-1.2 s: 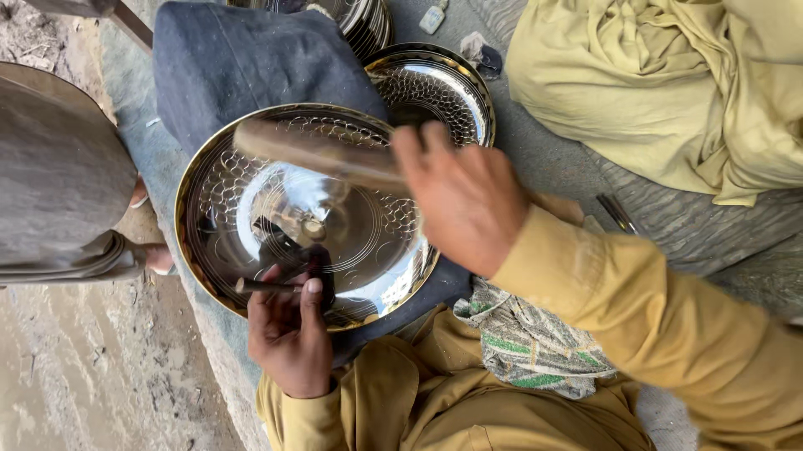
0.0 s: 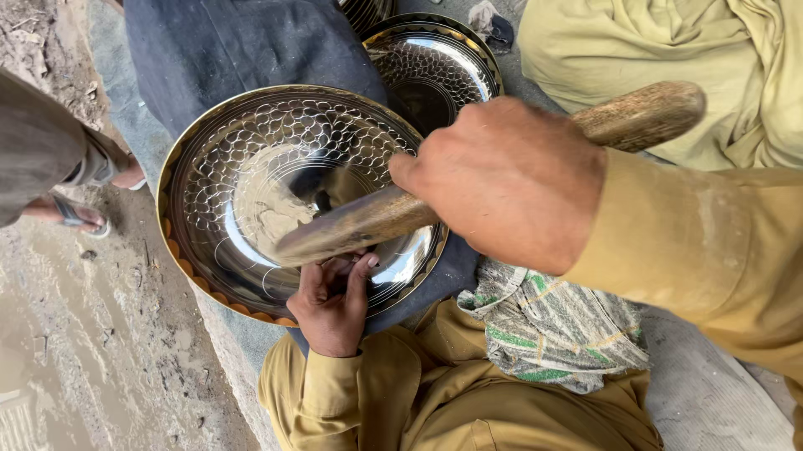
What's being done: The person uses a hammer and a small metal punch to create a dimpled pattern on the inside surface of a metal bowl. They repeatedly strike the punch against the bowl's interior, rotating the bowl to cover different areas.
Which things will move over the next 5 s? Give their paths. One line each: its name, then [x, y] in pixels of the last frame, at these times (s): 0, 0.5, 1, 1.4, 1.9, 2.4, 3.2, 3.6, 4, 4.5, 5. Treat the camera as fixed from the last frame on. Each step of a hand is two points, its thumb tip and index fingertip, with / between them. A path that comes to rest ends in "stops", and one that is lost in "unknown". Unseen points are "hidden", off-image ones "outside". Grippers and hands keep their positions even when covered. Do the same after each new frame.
wooden mallet stick: [489, 175] [505, 244] [481, 285] [496, 269] [496, 227] [490, 235] [402, 187] [508, 250] [480, 281] [417, 167] [439, 210]
small metal punch: hidden [386, 241] [422, 272] [424, 255] [372, 241] [340, 254] [336, 241] [395, 254] [404, 271] [257, 258] [356, 238]
large shiny patterned metal bowl: [302, 205] [298, 205] [299, 210] [300, 213] [303, 206] [306, 216] [299, 212] [304, 210] [303, 208] [297, 223] [306, 216]
left hand: [367, 257]/[345, 262] [390, 263]/[385, 229] [405, 286]/[430, 260] [403, 281]/[431, 250] [376, 264]/[375, 231] [365, 262]/[347, 253] [370, 270]/[346, 231] [395, 275]/[399, 238] [397, 288]/[426, 258] [278, 263]/[247, 248] [367, 271]/[351, 228]
right hand: [454, 193]/[432, 175] [525, 271]/[521, 233] [487, 318]/[499, 289] [494, 301]/[513, 267] [511, 267]/[520, 233] [524, 262]/[507, 215] [465, 180]/[435, 157] [534, 286]/[536, 242] [499, 316]/[499, 272] [430, 229]/[446, 187] [438, 259]/[455, 219]

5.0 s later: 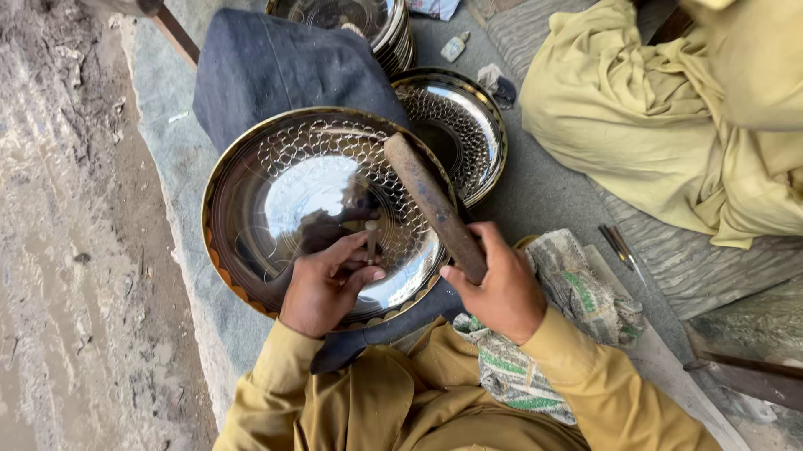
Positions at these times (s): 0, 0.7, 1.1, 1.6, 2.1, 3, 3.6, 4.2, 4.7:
wooden mallet stick: [449, 225] [459, 262] [444, 222] [462, 242] [501, 276] [472, 295] [452, 236] [427, 204] [418, 202]
small metal punch: [371, 243] [381, 265] [378, 263] [373, 260] [418, 256] [402, 267] [363, 270] [323, 273] hidden
left hand: [378, 275]/[368, 234] [380, 275]/[375, 249] [361, 274]/[337, 285] [379, 275]/[373, 252] [400, 280]/[418, 245] [388, 288]/[420, 262] [362, 271]/[348, 254] [354, 269]/[331, 267] [355, 270]/[323, 259]
right hand: [444, 269]/[463, 235] [502, 285]/[483, 249] [426, 230]/[410, 201] [513, 270]/[484, 220] [504, 322]/[516, 285] [485, 340]/[487, 295] [490, 247]/[461, 218] [404, 208]/[405, 182] [396, 222]/[386, 193]

